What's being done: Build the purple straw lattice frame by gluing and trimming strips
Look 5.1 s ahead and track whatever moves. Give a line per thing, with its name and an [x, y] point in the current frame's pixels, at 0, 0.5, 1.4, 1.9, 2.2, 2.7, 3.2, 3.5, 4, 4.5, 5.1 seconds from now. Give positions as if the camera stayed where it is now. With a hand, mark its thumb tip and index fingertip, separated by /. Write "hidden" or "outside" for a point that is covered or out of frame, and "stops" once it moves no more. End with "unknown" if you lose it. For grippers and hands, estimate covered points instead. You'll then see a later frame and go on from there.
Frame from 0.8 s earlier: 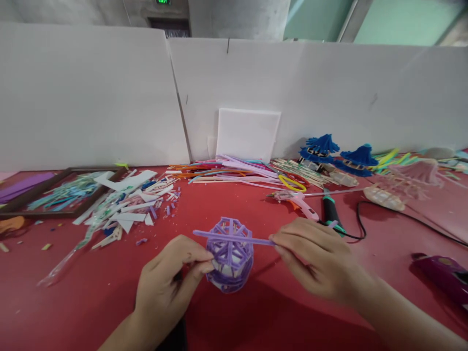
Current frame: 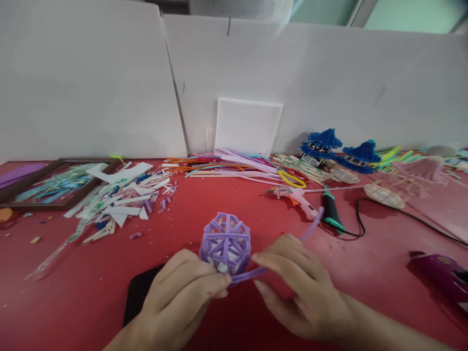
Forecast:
long purple strip: [271, 266] [270, 272] [267, 281] [267, 281] [269, 266] [264, 250] [260, 252] [262, 246] [260, 245] stops
left hand: [213, 282]/[228, 284] [212, 272]/[219, 274] [226, 278]/[222, 258] [222, 259]/[221, 261] [212, 254]/[217, 262] [211, 252]/[215, 262] [218, 255]/[223, 250] [215, 252]/[219, 255] [219, 254]/[222, 247] [210, 248]/[217, 252] [206, 252]/[213, 242]
right hand: [264, 274]/[253, 264] [256, 273]/[247, 275] [249, 279]/[248, 287] [242, 272]/[249, 282] [252, 265]/[252, 268] [250, 252]/[242, 254] [238, 255]/[232, 259] [243, 256]/[234, 242] [241, 254]/[234, 253] [252, 253]/[242, 248] [257, 243]/[251, 247]

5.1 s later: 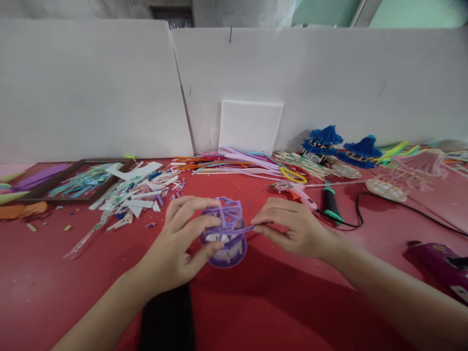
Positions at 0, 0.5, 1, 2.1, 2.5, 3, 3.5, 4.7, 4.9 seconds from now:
purple lattice frame: [226, 232] [228, 231] [232, 229] [233, 234] [230, 231] [230, 228] [230, 225] stops
long purple strip: [257, 227] [262, 234] [266, 237] [273, 256] [275, 268] [269, 277] [266, 272] stops
pink hot glue gun: [296, 192] [296, 192] [296, 192] [296, 192] [296, 192] [297, 191] [327, 187] [306, 266] [307, 266]
left hand: [212, 234]/[219, 225] [203, 229]/[213, 221] [213, 217]/[220, 221] [230, 230]/[232, 231] [230, 225]/[231, 227] [225, 226]/[227, 228] [223, 231]/[230, 229] [223, 234]/[229, 232] [224, 235]/[230, 232]
right hand: [256, 226]/[251, 230] [269, 230]/[264, 232] [281, 231]/[272, 229] [254, 243]/[254, 257] [260, 257]/[251, 265] [301, 196]/[306, 197] [304, 200]/[301, 204] [304, 251]/[286, 239] [303, 245]/[286, 240]

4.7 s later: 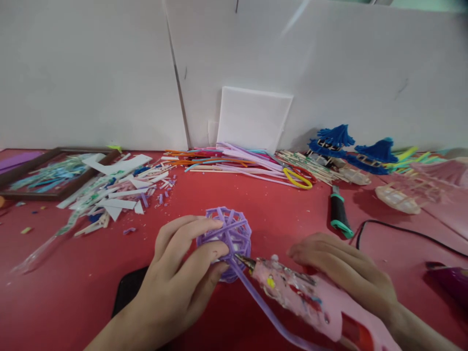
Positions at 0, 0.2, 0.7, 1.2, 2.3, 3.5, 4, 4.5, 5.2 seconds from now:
long purple strip: [266, 310] [268, 312] [271, 315] [274, 318] [274, 320] [273, 322] [272, 320] [273, 323] [275, 287]
pink hot glue gun: [322, 304] [325, 307] [332, 306] [331, 286] [327, 257] [323, 276] [323, 264] [297, 209] [298, 216]
left hand: [215, 254]/[223, 252] [216, 255]/[224, 252] [216, 255]/[223, 252] [216, 255]/[224, 252] [214, 255]/[223, 253] [210, 258]/[223, 255] [208, 258]/[220, 257] [207, 260]/[219, 259] [212, 257]/[221, 255]
right hand: [318, 281]/[295, 264] [318, 275]/[296, 267] [327, 279]/[310, 276] [317, 273]/[312, 271] [304, 260]/[300, 261] [316, 273]/[313, 270] [312, 259]/[310, 264] [299, 221]/[312, 228] [281, 287]/[265, 292]

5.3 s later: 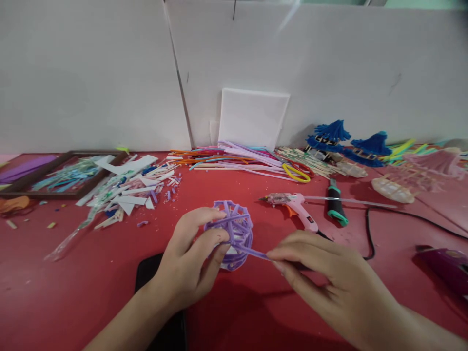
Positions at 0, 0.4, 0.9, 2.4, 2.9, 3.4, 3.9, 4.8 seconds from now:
long purple strip: [273, 259] [274, 257] [271, 264] [273, 249] [274, 249] [273, 247] [273, 244] [271, 241]
left hand: [218, 240]/[226, 239] [213, 241]/[228, 235] [208, 245]/[212, 245] [213, 239]/[220, 221] [218, 241]/[229, 241] [213, 233]/[220, 240] [212, 236]/[218, 238] [204, 237]/[210, 238]
right hand: [283, 256]/[267, 264] [282, 258]/[267, 264] [280, 266]/[263, 270] [274, 253]/[259, 254] [275, 257]/[258, 258] [272, 255]/[256, 254] [271, 247]/[254, 250] [272, 242]/[256, 248]

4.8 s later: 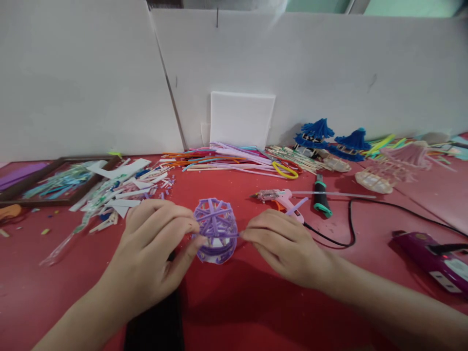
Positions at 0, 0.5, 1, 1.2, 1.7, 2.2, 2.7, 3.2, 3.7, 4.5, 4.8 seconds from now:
long purple strip: [256, 233] [256, 233] [256, 233] [256, 233] [258, 232] [257, 229] [256, 226] [255, 220] [256, 214] [252, 219] [253, 225]
left hand: [193, 233]/[199, 233] [177, 214]/[160, 244] [186, 211]/[190, 210] [187, 212]/[185, 217] [179, 205]/[185, 187] [210, 231]/[214, 212] [200, 220]/[201, 200] [208, 222]/[209, 201] [208, 220]/[214, 199] [203, 209]/[216, 189] [219, 237]/[227, 222]
right hand: [257, 234]/[243, 240] [255, 234]/[240, 239] [255, 236]/[240, 240] [256, 235]/[241, 239] [256, 232]/[241, 237] [255, 232]/[240, 239] [256, 228]/[238, 235] [245, 226]/[240, 225] [242, 221]/[241, 216] [236, 229]/[231, 222] [232, 233]/[232, 229]

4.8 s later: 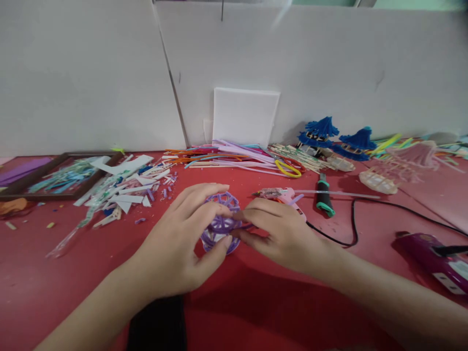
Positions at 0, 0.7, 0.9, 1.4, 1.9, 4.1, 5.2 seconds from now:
long purple strip: [256, 222] [260, 223] [260, 223] [262, 230] [268, 227] [265, 228] [264, 226]
pink hot glue gun: [284, 197] [284, 197] [284, 197] [284, 197] [284, 199] [342, 238] [294, 250]
left hand: [222, 234]/[230, 219] [223, 228]/[228, 222] [225, 227]/[229, 224] [229, 225]/[225, 231] [224, 226]/[223, 232] [219, 228]/[223, 229] [220, 229]/[226, 230]
right hand: [234, 230]/[235, 226] [240, 228]/[234, 227] [241, 226]/[234, 227] [260, 233]/[261, 235] [287, 196]/[299, 209] [308, 232]/[305, 231] [291, 244]/[289, 245]

